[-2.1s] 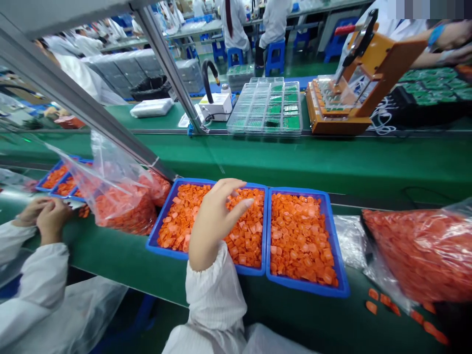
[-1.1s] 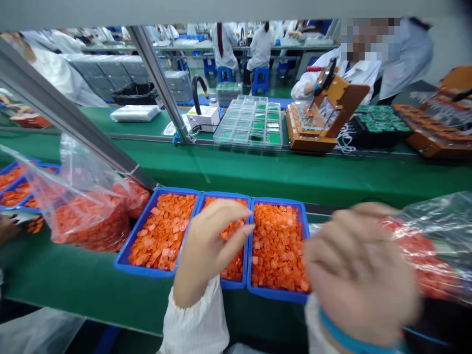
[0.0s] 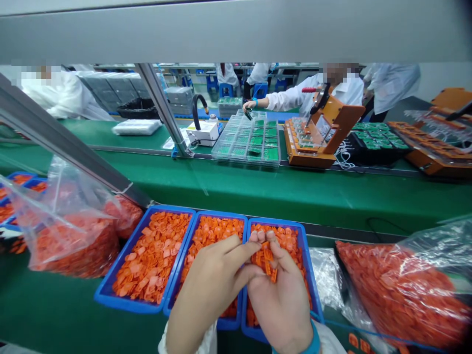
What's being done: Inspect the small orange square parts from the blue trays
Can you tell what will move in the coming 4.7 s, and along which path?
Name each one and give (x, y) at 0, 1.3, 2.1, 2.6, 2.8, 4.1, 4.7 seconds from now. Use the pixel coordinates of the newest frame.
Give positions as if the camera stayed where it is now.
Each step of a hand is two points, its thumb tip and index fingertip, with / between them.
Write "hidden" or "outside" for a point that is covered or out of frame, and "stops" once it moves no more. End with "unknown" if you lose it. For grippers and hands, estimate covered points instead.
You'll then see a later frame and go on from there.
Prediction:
small orange square part: hidden (254, 289) (262, 289) (262, 298) (260, 298) (260, 301) (258, 305)
left hand: (252, 267)/(259, 251) (258, 316)/(255, 286) (258, 294)/(264, 290) (271, 326)/(271, 297) (271, 321)/(269, 294) (263, 338)/(260, 286) (260, 340)/(254, 288)
right hand: (270, 240)/(269, 233) (260, 294)/(258, 295) (274, 290)/(260, 282) (267, 292)/(261, 294) (272, 288)/(261, 286) (277, 297)/(259, 293) (278, 295)/(260, 295)

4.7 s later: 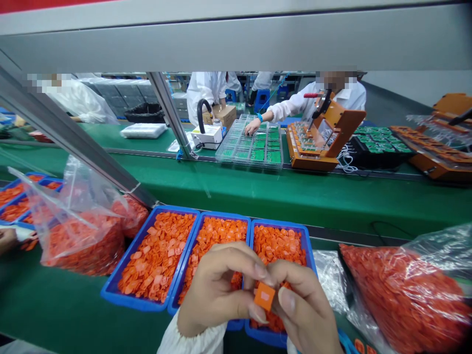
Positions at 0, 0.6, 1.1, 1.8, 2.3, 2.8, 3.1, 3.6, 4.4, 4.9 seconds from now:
small orange square part: hidden hidden hidden hidden hidden (253, 268) (253, 269) (258, 273) (262, 285) (262, 281)
left hand: (267, 327)/(262, 278) (216, 249)/(217, 240) (248, 282)/(253, 310) (269, 270)/(281, 271) (275, 274)/(276, 280) (259, 278)/(260, 280) (261, 279)/(257, 275) (269, 283)/(256, 285) (269, 296)/(258, 302) (276, 298)/(269, 270)
right hand: (284, 288)/(265, 289) (291, 259)/(268, 274) (285, 258)/(260, 269) (279, 253)/(259, 242) (277, 243)/(254, 250) (269, 247)/(260, 266) (271, 253)/(251, 267) (269, 270)/(252, 265) (274, 284)/(255, 277) (276, 274)/(258, 272)

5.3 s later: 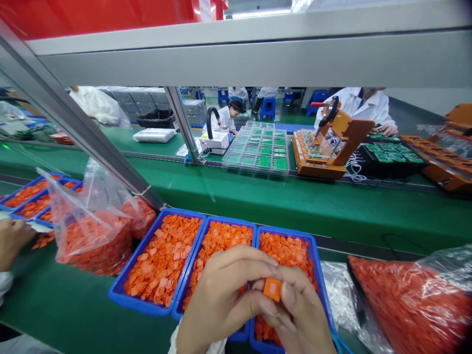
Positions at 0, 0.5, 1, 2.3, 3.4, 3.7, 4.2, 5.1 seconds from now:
small orange square part: (273, 289) (256, 269) hidden hidden hidden hidden hidden hidden
left hand: (286, 312)/(280, 278) (263, 276)/(260, 258) (245, 252)/(253, 243) (267, 264)/(278, 265) (274, 281)/(284, 260) (275, 299)/(283, 267) (267, 298)/(277, 267) (279, 287)/(288, 277)
right hand: (285, 283)/(265, 282) (283, 268)/(261, 267) (299, 249)/(296, 258) (294, 245)/(293, 246) (273, 263)/(266, 291) (282, 271)/(261, 286) (279, 274)/(264, 285) (293, 244)/(287, 246)

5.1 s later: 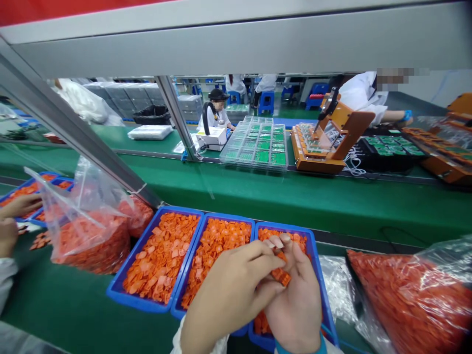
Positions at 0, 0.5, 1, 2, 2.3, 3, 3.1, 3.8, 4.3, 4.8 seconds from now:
handful of small orange square parts: (281, 269) (280, 260) (278, 259) hidden hidden hidden hidden hidden hidden hidden
small orange square part: hidden hidden (282, 279) (262, 275) (263, 280) (260, 276) (259, 278) (258, 279) (260, 285) (260, 288)
left hand: (276, 284)/(285, 273) (275, 273)/(283, 273) (284, 279)/(283, 280) (267, 284)/(267, 274) (266, 289)/(264, 267) (251, 274)/(257, 293) (254, 275)/(258, 295) (272, 313)/(240, 285) (273, 321)/(222, 298) (273, 325)/(223, 299)
right hand: (291, 240)/(284, 242) (291, 240)/(284, 240) (285, 239)/(284, 244) (271, 264)/(260, 276) (272, 269)/(258, 273) (266, 273)/(253, 273) (265, 273)/(253, 279) (268, 278)/(255, 271) (273, 284)/(260, 271) (275, 285)/(261, 274)

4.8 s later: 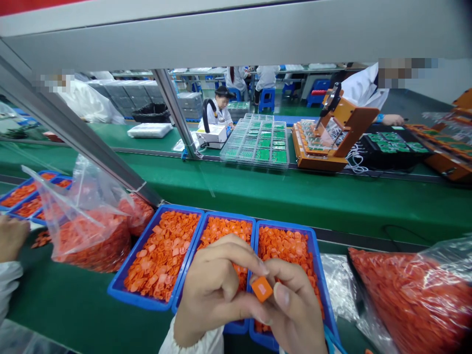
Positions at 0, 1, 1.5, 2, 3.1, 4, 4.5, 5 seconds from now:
handful of small orange square parts: hidden hidden hidden hidden (294, 290) (286, 274) (286, 271) (283, 270)
left hand: (275, 328)/(224, 300) (276, 326)/(224, 300) (276, 327)/(224, 301) (274, 333)/(223, 301) (212, 239)/(201, 256) (279, 296)/(286, 292) (272, 287)/(285, 279) (269, 283)/(285, 283)
right hand: (278, 285)/(263, 274) (273, 281)/(259, 279) (274, 283)/(260, 278) (276, 286)/(260, 279) (305, 248)/(305, 265) (300, 248)/(291, 255) (298, 252)/(291, 257) (294, 249)/(291, 255)

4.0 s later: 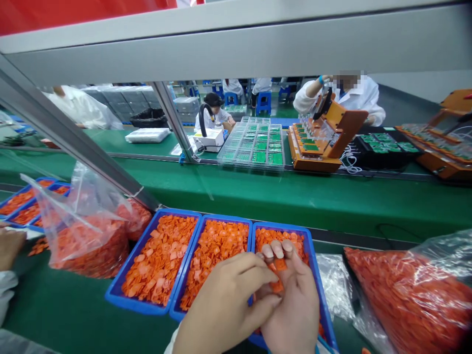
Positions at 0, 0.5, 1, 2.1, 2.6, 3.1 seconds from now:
small orange square part: hidden hidden hidden (245, 290) (248, 296) (252, 306)
left hand: (272, 296)/(278, 291) (264, 286)/(276, 278) (262, 282)/(276, 281) (262, 329)/(258, 281) (262, 340)/(256, 284) (266, 353)/(263, 295)
right hand: (291, 247)/(283, 255) (289, 252)/(283, 256) (285, 249)/(283, 255) (258, 279)/(251, 282) (258, 289)/(245, 292) (265, 307)/(255, 302)

